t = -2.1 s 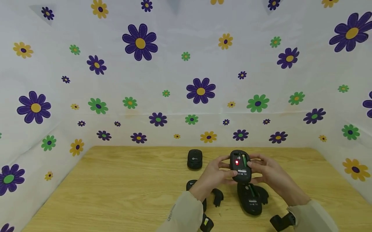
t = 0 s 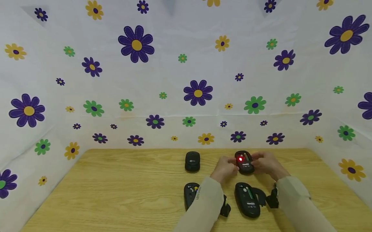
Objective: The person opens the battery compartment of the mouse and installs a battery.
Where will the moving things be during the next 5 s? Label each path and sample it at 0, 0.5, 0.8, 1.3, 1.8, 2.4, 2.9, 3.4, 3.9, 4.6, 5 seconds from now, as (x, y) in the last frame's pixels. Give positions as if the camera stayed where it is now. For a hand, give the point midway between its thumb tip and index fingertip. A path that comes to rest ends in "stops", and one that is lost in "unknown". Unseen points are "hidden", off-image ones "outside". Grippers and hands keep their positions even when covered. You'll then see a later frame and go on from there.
left hand: (237, 162) (234, 158) (225, 150) (207, 146) (197, 147) (188, 148) (184, 150) (183, 151) (185, 152) (189, 154) (191, 151)
right hand: (250, 158) (255, 155) (253, 152) (243, 150) (229, 149) (213, 150) (206, 153) (204, 154) (201, 154) (199, 154) (200, 151)

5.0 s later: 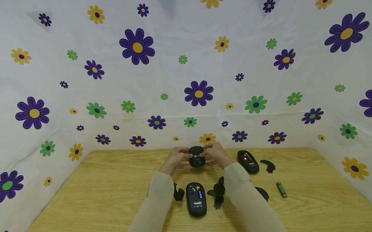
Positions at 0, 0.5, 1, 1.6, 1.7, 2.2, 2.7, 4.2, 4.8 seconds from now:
black wireless mouse: (197, 157) (198, 155) (199, 158) (201, 165) (202, 167) (207, 175) (211, 184) (214, 191) (210, 185)
left hand: (192, 151) (193, 149) (194, 151) (197, 158) (197, 159) (201, 166) (205, 175) (207, 185) (207, 184)
right hand: (202, 151) (203, 149) (205, 151) (208, 158) (208, 159) (213, 166) (217, 174) (217, 180) (217, 180)

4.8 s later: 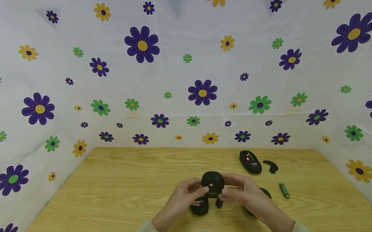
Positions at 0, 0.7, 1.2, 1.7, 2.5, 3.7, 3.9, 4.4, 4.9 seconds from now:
black wireless mouse: (213, 185) (214, 191) (214, 196) (214, 196) (215, 194) (210, 190) (209, 190) (206, 187) (205, 186)
black battery cover: (213, 177) (214, 179) (213, 183) (213, 181) (214, 177) (221, 153) (222, 151) (220, 152) (218, 153)
left hand: (209, 184) (209, 184) (211, 187) (211, 187) (212, 186) (206, 182) (205, 181) (202, 179) (202, 178)
right hand: (219, 180) (220, 176) (217, 179) (216, 180) (217, 178) (224, 151) stops

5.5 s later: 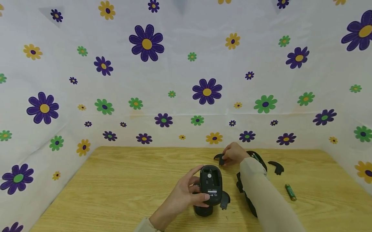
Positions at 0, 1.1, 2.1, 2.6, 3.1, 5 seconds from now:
right hand: (223, 155) (231, 152) (247, 161) (257, 165) (270, 168) unknown

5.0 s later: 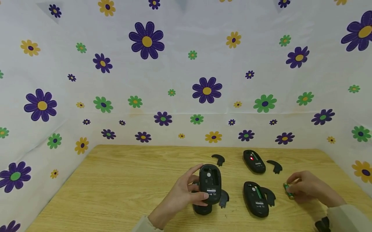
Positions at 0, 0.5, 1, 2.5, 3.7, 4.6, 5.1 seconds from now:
green AA battery: (288, 191) (288, 187) (288, 185) (260, 168) (229, 166) (218, 170) (217, 175)

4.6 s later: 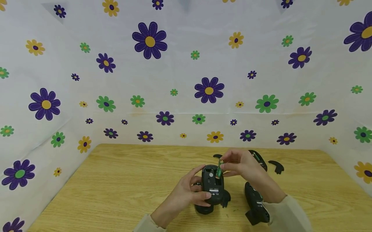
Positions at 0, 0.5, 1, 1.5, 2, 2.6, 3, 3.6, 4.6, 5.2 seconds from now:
black wireless mouse: (213, 184) (213, 184) (212, 183) (213, 184) (214, 184) (214, 186) (212, 182) (207, 169) (202, 157) (202, 156)
green AA battery: (220, 169) (219, 174) (217, 175) (218, 178) (219, 179) (220, 181) (217, 177) (212, 161) (206, 151) (205, 151)
left hand: (208, 176) (208, 176) (208, 175) (210, 176) (210, 177) (211, 178) (208, 174) (202, 163) (198, 155) (197, 154)
right hand: (220, 162) (217, 167) (218, 165) (215, 167) (214, 168) (214, 171) (213, 168) (212, 158) (209, 153) (209, 154)

